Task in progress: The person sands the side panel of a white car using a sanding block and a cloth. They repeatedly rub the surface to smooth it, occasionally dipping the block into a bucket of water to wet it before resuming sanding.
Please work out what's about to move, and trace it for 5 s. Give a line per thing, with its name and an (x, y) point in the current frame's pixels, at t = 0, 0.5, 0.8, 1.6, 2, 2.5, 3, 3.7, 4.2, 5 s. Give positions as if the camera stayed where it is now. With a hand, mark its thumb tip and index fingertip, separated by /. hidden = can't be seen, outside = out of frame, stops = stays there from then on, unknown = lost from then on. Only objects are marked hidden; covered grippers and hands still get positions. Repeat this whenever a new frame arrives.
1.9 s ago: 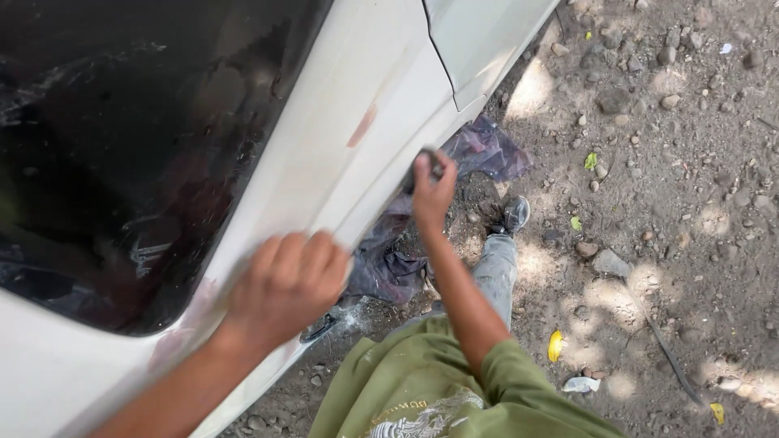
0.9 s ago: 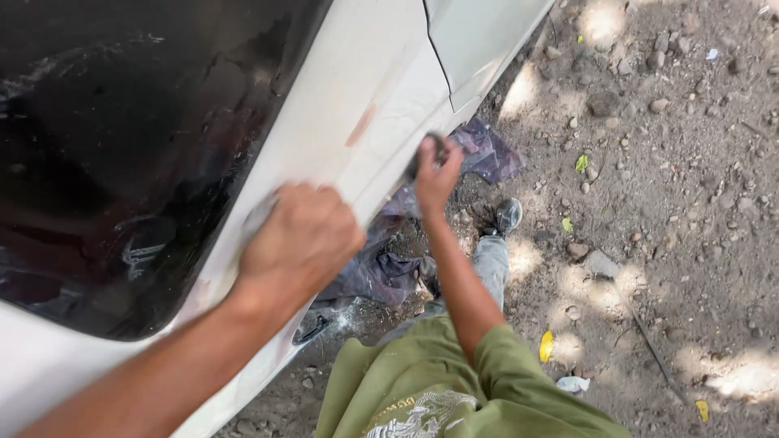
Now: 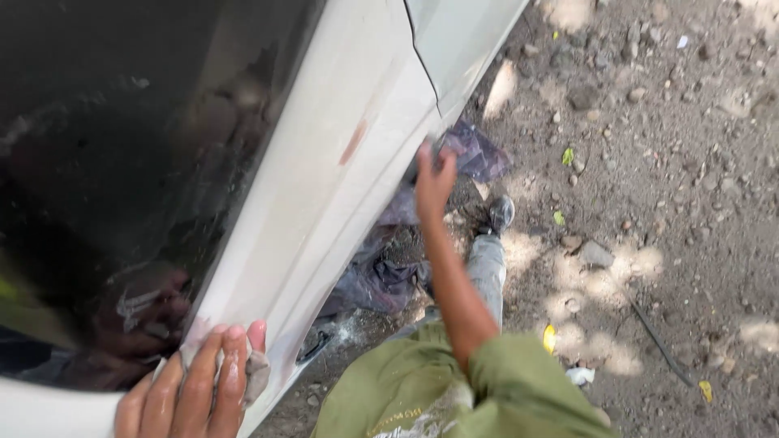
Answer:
black sanding block with sandpaper: (427, 156) (389, 199) (391, 206) (403, 181) (398, 188) (410, 158) (428, 137) (429, 140) (424, 133) (431, 127)
small grey wet cloth: (237, 367) (229, 360) (231, 363) (236, 363) (238, 363) (230, 347) (232, 355) (232, 371) (227, 367) (231, 361)
right hand: (424, 149)/(431, 151) (390, 189)/(405, 178) (394, 184)/(405, 176) (403, 172)/(417, 166) (393, 178)/(407, 171) (411, 145)/(421, 143) (439, 121)/(441, 127) (437, 123)/(439, 133) (434, 115)/(438, 119) (437, 112)/(442, 121)

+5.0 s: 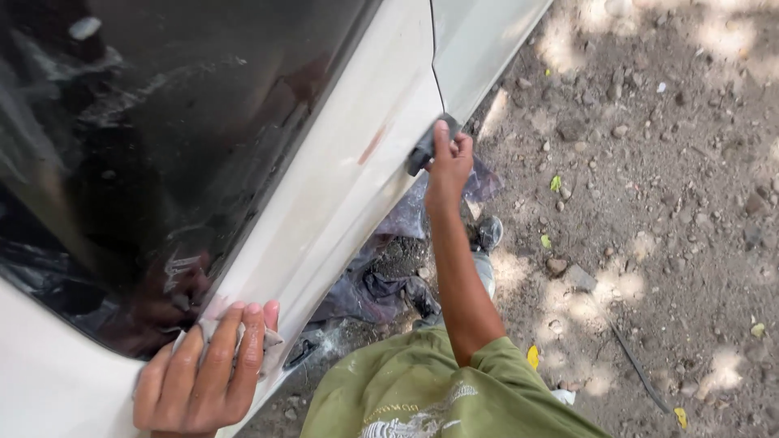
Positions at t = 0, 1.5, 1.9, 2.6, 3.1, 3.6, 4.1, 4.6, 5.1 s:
black sanding block with sandpaper: (432, 142) (400, 186) (394, 206) (443, 137) (436, 138) (441, 149) (385, 187) (421, 148) (435, 136)
small grey wet cloth: (243, 342) (240, 323) (242, 325) (244, 323) (239, 315) (238, 311) (234, 313) (229, 311) (228, 310)
left hand: (263, 313)/(249, 304) (265, 291)/(250, 281) (264, 293)/(250, 280) (263, 303)/(249, 284) (263, 305)/(249, 277) (266, 301)/(252, 283) (260, 296)/(247, 276) (255, 287)/(239, 271) (254, 290)/(238, 275)
right hand: (438, 128)/(441, 137) (395, 179)/(410, 174) (385, 199)/(404, 189) (446, 128)/(448, 133) (443, 122)/(445, 129) (449, 132)/(448, 140) (389, 177)/(404, 164) (421, 136)/(431, 134) (435, 123)/(435, 130)

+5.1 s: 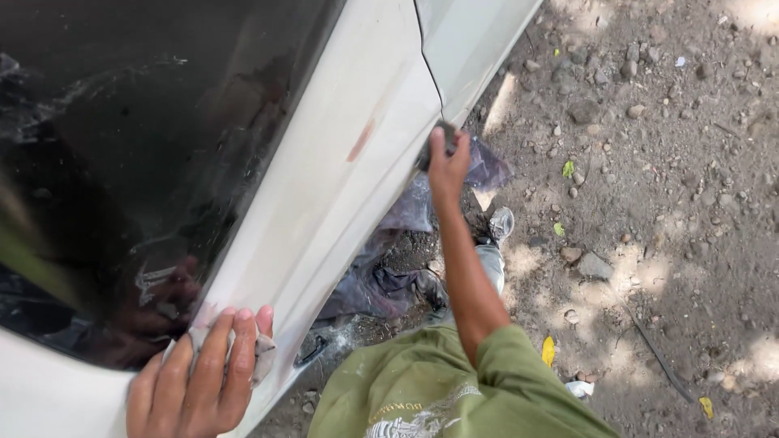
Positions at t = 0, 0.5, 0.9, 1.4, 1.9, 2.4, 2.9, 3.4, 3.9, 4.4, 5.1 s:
black sanding block with sandpaper: (437, 144) (395, 208) (400, 200) (454, 200) (497, 253) (481, 259) (397, 263) (313, 293) (400, 255) (349, 249) (347, 315)
small grey wet cloth: (232, 348) (236, 359) (235, 353) (292, 293) (298, 328) (302, 353) (306, 376) (444, 396) (421, 382) (365, 354) hidden
left hand: (257, 324)/(240, 314) (255, 338)/(240, 321) (254, 325)/(236, 314) (342, 268)/(337, 261) (395, 167)/(379, 180) (342, 242)/(333, 262) (314, 369)/(308, 369) (443, 387)/(451, 396) (430, 373)/(425, 372) (377, 347)/(374, 345) (330, 305)/(341, 304)
right hand: (437, 132)/(438, 137) (404, 188)/(414, 180) (397, 188)/(404, 184) (449, 187)/(451, 185) (490, 248)/(493, 241) (475, 253)/(479, 246) (379, 271)/(402, 191) (296, 301)/(341, 215) (390, 267)/(406, 185) (329, 249)/(374, 163) (397, 168)/(399, 146)

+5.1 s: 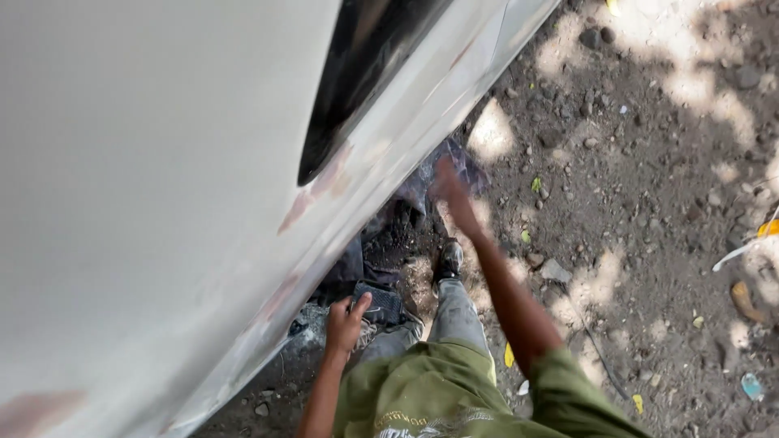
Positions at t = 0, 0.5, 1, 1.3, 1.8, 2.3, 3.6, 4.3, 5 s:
black sanding block with sandpaper: (377, 304) (364, 312) (355, 306) (341, 305) (328, 339) (347, 403) (379, 434) outside (382, 432)
small grey wet cloth: hidden hidden (349, 337) (341, 343) (337, 398) outside outside outside outside
left hand: (367, 292)/(369, 296) (355, 304)/(359, 321) (346, 300)/(349, 316) (334, 305)/(339, 309) (323, 381)/(314, 363) outside/(334, 410) outside/(383, 423) outside outside
right hand: (449, 181)/(442, 167) (446, 83)/(464, 82) (375, 182)/(403, 157) (344, 314)/(334, 296) (327, 342)/(317, 327) (346, 379)/(330, 382) outside outside (384, 435)/(369, 430)

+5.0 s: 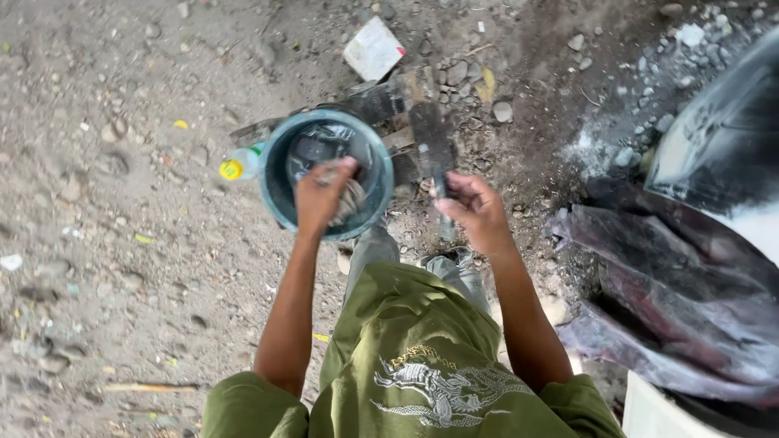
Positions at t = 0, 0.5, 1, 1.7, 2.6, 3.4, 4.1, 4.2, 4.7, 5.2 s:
black sanding block with sandpaper: (442, 201) (510, 186) (594, 213) outside outside outside outside outside outside outside
small grey wet cloth: (344, 195) (382, 195) (436, 196) outside hidden hidden hidden hidden hidden hidden
left hand: (358, 173)/(348, 165) (308, 165)/(293, 157) (467, 189)/(474, 167) outside unknown
right hand: (442, 204)/(440, 179) (520, 181)/(512, 165) (594, 212)/(587, 196) outside outside outside outside outside outside outside

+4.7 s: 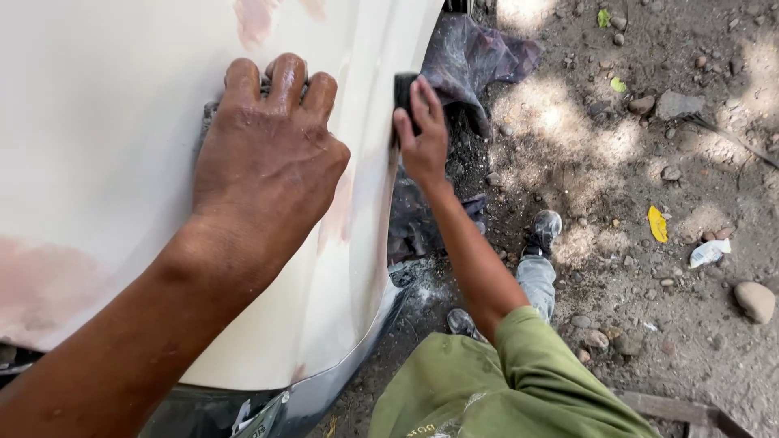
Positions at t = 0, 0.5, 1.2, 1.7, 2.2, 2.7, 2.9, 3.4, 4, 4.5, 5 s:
black sanding block with sandpaper: (407, 103) (376, 171) (374, 183) (392, 123) (397, 108) (380, 163) (411, 144) (391, 74) (365, 152) (388, 79) (365, 140)
small grey wet cloth: (258, 92) (252, 97) (253, 100) (211, 138) (202, 144) (110, 224) (101, 219) (58, 356) (64, 292) (62, 258) (75, 262)
left hand: (289, 160)/(270, 164) (285, 158)/(267, 160) (288, 155)/(264, 163) (280, 152)/(255, 158) (273, 133)/(252, 145) (175, 261)/(169, 206) (173, 249)/(155, 199) (143, 338)/(139, 296) (119, 293)/(118, 238) (139, 276)/(125, 216) (139, 275)/(122, 214)
right hand: (392, 127)/(406, 96) (374, 157)/(391, 128) (374, 166)/(388, 141) (387, 122)/(401, 99) (386, 133)/(403, 104) (380, 164)/(391, 134) (425, 138)/(425, 123) (386, 88)/(400, 70) (365, 159)/(374, 129) (377, 107)/(389, 77) (360, 151)/(376, 123)

